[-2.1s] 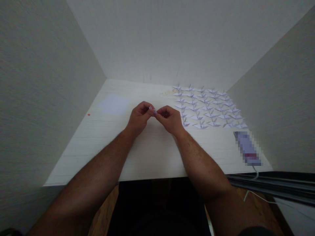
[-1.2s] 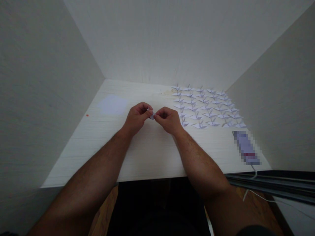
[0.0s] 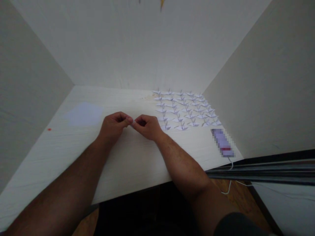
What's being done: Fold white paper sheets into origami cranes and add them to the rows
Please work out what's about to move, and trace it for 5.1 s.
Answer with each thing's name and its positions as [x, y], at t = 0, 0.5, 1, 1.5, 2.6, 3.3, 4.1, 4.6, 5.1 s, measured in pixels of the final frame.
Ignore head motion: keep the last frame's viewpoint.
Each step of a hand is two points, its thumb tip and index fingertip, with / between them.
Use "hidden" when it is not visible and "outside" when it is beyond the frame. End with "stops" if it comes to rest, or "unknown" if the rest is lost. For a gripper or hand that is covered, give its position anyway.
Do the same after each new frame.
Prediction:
left hand: [134, 120]/[132, 121] [134, 122]/[132, 122] [133, 119]/[131, 118] [133, 118]/[131, 117] [134, 120]/[134, 122] [134, 120]/[133, 123] [133, 119]/[132, 122] [132, 119]/[131, 121] [128, 117]/[126, 118]
right hand: [132, 124]/[136, 126] [132, 123]/[136, 126] [136, 118]/[141, 120] [133, 121]/[137, 119] [137, 121]/[137, 118] [138, 121]/[137, 118] [135, 120]/[136, 118] [137, 117]/[139, 120] [140, 114]/[142, 114]

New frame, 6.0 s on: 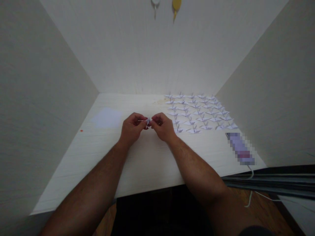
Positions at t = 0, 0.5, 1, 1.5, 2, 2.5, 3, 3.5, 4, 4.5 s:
left hand: [149, 121]/[144, 120] [146, 120]/[144, 119] [149, 123]/[148, 123] [150, 123]/[148, 122] [149, 122]/[148, 123] [151, 123]/[149, 123] [151, 123]/[148, 121] [146, 120]/[144, 112] [147, 120]/[142, 124] [143, 120]/[142, 122]
right hand: [150, 122]/[152, 120] [150, 125]/[148, 123] [149, 123]/[151, 124] [150, 121]/[153, 124] [151, 121]/[153, 124] [150, 121]/[154, 123] [149, 120]/[154, 119] [149, 122]/[151, 126] [147, 124]/[149, 128] [146, 127]/[150, 130]

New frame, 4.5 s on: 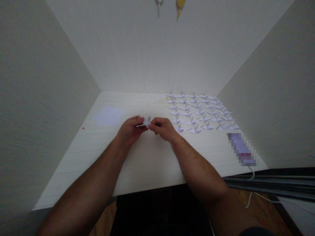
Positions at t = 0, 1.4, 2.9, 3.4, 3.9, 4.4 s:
white origami crane: [147, 123] [145, 119] [149, 121] [151, 119] [149, 116] [186, 130]
left hand: [144, 118]/[143, 121] [138, 115]/[138, 117] [144, 117]/[143, 123] [143, 117]/[143, 121] [140, 114]/[142, 116] [180, 129]/[181, 131]
right hand: [148, 126]/[151, 129] [152, 119]/[154, 124] [156, 118]/[158, 122] [159, 116]/[160, 121] [161, 114]/[159, 117] [200, 151]/[205, 142]

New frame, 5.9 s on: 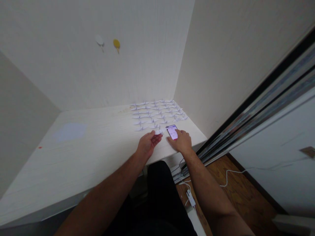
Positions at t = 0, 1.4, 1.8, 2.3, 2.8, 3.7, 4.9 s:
white origami crane: [158, 130] [184, 122] [188, 122] stops
left hand: [155, 131]/[155, 133] [153, 135]/[153, 138] [144, 140]/[143, 144] [144, 139]/[143, 144] [144, 139]/[143, 144] [144, 139]/[143, 143] [82, 134]/[80, 127]
right hand: [168, 138]/[176, 130] [189, 124]/[188, 125] [192, 124]/[192, 124] [194, 124]/[193, 125] [192, 125]/[193, 125] [192, 125]/[192, 126] [112, 137]/[105, 134]

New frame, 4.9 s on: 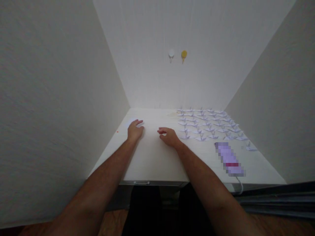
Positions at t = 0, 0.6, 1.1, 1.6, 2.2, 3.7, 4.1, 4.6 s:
white paper sheet: [134, 125] [134, 125] [134, 125] [133, 126] [161, 121] [161, 121] [166, 125] [166, 125]
left hand: [142, 127]/[142, 121] [133, 126]/[128, 122] unknown
right hand: [162, 137]/[158, 132] [161, 135]/[159, 136] [161, 135]/[159, 136] [161, 135]/[159, 136] [172, 122]/[170, 123] [166, 125]/[167, 124] [169, 123]/[171, 124] [168, 124]/[171, 125]

